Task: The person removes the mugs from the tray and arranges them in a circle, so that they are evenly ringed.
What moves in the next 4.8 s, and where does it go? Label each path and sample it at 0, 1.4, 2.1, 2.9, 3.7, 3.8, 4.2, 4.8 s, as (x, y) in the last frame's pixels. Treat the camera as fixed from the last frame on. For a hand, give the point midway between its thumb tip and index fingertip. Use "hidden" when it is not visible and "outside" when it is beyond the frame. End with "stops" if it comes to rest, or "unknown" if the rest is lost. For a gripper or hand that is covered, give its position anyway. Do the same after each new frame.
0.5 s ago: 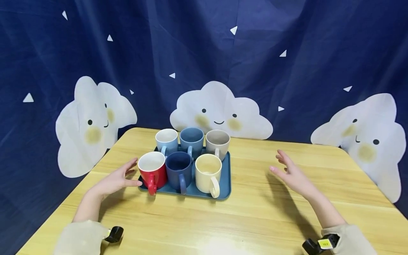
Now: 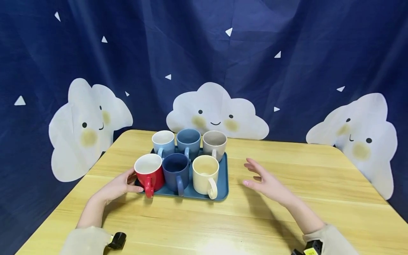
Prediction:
cream yellow mug: (206, 174) (205, 174) (202, 177) (212, 172) (263, 160) (267, 160) (280, 159) (289, 158)
right hand: (244, 170) (208, 168) (203, 171) (212, 166) (265, 154) (270, 153) (283, 153) (292, 151)

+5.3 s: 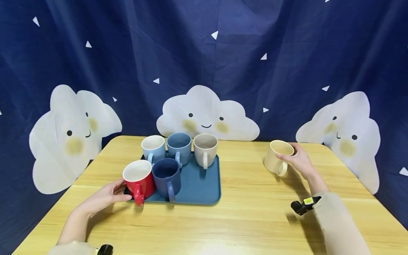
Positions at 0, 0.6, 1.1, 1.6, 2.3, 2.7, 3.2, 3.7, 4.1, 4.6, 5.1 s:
right hand: (282, 149) (284, 149) (291, 146) (281, 136) (231, 137) (219, 141) (207, 145) stops

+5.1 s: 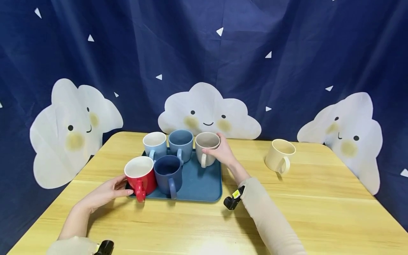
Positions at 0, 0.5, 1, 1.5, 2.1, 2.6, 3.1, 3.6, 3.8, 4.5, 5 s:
taupe gray mug: (207, 148) (207, 148) (217, 145) (244, 152) (257, 157) (259, 157) stops
right hand: (208, 142) (207, 142) (219, 139) (246, 145) (259, 150) (262, 153) (266, 154) (271, 151) (268, 146) (197, 165) (178, 175)

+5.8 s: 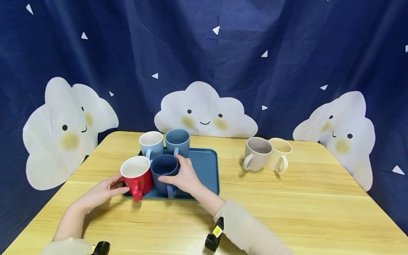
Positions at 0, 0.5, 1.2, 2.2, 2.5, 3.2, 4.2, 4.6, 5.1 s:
dark navy mug: (165, 174) (165, 174) (165, 176) (216, 174) (243, 175) (301, 178) (306, 170) (301, 169) (300, 167)
right hand: (165, 166) (164, 168) (163, 168) (217, 167) (244, 168) (305, 171) (311, 162) (306, 161) (307, 159)

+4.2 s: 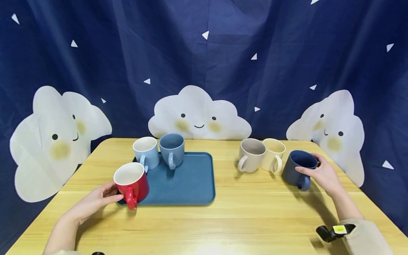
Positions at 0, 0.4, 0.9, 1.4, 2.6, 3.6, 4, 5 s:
right hand: (304, 161) (299, 160) (300, 158) (301, 157) (237, 140) (174, 159) (166, 162) (180, 161)

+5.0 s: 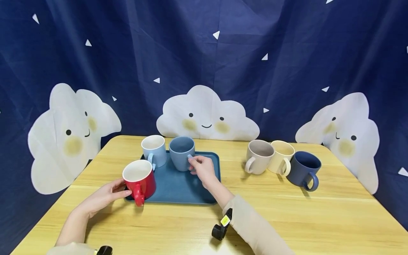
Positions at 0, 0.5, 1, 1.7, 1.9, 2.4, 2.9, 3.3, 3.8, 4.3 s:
slate blue mug: (182, 154) (190, 158) (214, 162) (264, 173) (267, 178) (263, 180) (259, 177) stops
right hand: (187, 160) (195, 166) (224, 174) (277, 190) (279, 194) (270, 195) (264, 194) (261, 192) (264, 187) (259, 172)

